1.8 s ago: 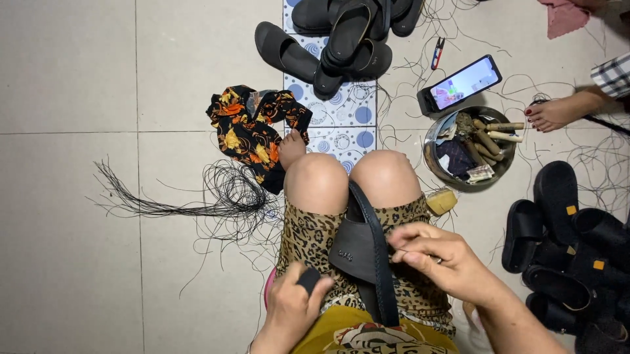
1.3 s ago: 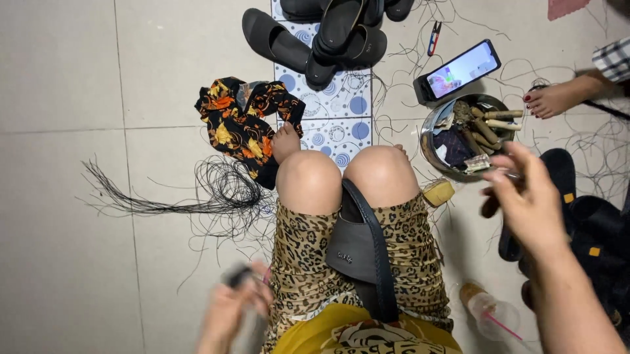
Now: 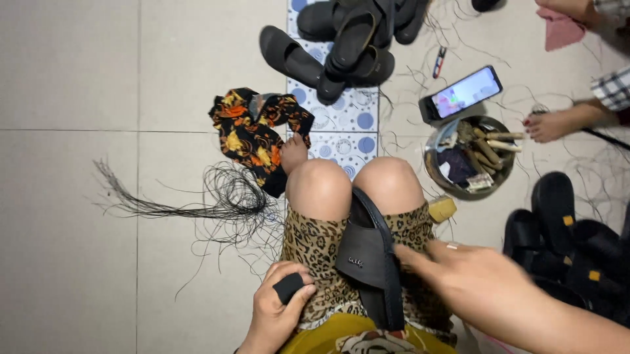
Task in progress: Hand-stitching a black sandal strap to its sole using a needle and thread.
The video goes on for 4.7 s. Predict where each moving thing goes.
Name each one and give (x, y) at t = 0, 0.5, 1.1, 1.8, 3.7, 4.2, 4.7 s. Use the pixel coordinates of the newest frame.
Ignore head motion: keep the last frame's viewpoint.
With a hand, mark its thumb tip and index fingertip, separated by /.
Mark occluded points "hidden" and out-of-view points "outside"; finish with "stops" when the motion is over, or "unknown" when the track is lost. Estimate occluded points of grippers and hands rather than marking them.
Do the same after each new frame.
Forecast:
left hand: (312, 283)/(310, 283) (382, 300)/(362, 229) (391, 287)/(365, 222) (352, 291)/(353, 299) (288, 284)/(292, 278) unknown
right hand: (445, 279)/(399, 245) (422, 265)/(393, 244) (411, 262)/(400, 244) (409, 255)/(401, 246) (408, 314)/(417, 307) (429, 246)/(418, 233) (626, 203)/outside

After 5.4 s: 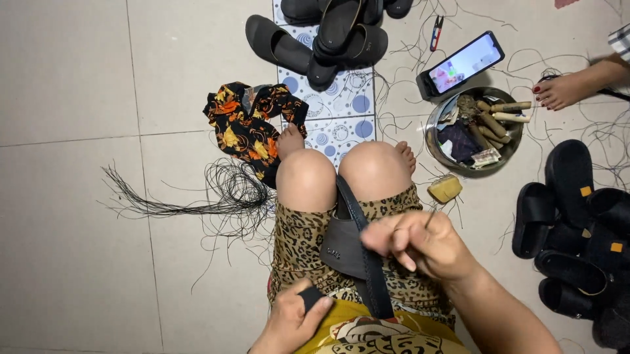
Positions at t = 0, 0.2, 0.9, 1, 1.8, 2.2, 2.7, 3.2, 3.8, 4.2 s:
black slide sandal: (356, 248) (356, 248) (360, 242) (359, 242) (367, 253) (366, 254) (399, 224) outside (601, 274) (589, 295)
wooden-handled stitching awl: hidden hidden (409, 234) (410, 233) (386, 231) (418, 225) (457, 183) (535, 258) (593, 316) (581, 337)
left hand: (329, 300)/(308, 312) (320, 316)/(316, 328) (369, 277)/(350, 217) (371, 272)/(351, 215) (376, 267)/(354, 218) (360, 251)/(343, 214) (354, 260)/(325, 229) (323, 232)/(302, 206) (324, 229)/(303, 201) (332, 224)/(315, 192)
right hand: (407, 230)/(399, 250) (410, 199)/(411, 226) (421, 253)/(384, 229) (421, 256)/(386, 231) (382, 238)/(388, 228) (413, 292)/(409, 261) (435, 266)/(441, 232) outside (581, 269)/(575, 267) (569, 292)/(559, 287)

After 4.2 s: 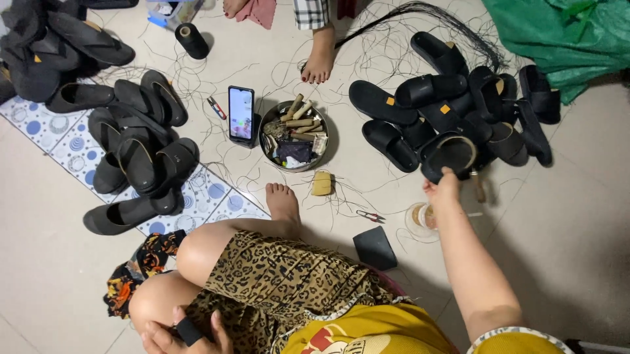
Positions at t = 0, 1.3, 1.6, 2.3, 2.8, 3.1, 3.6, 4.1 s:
black slide sandal: (450, 157) outside outside (294, 206) (204, 197) (166, 196) (247, 202) (257, 204)
wooden-handled stitching awl: (477, 186) outside (146, 287) (312, 173) (223, 161) (174, 154) (247, 168) (255, 173)
left hand: (215, 314)/(177, 309) (187, 353)/(177, 336) unknown
right hand: (442, 168)/(437, 170) outside (244, 345)/(225, 317) (310, 207)/(310, 207) (215, 200)/(217, 192) (195, 199)/(195, 191) (257, 204)/(260, 194) (288, 201)/(286, 199)

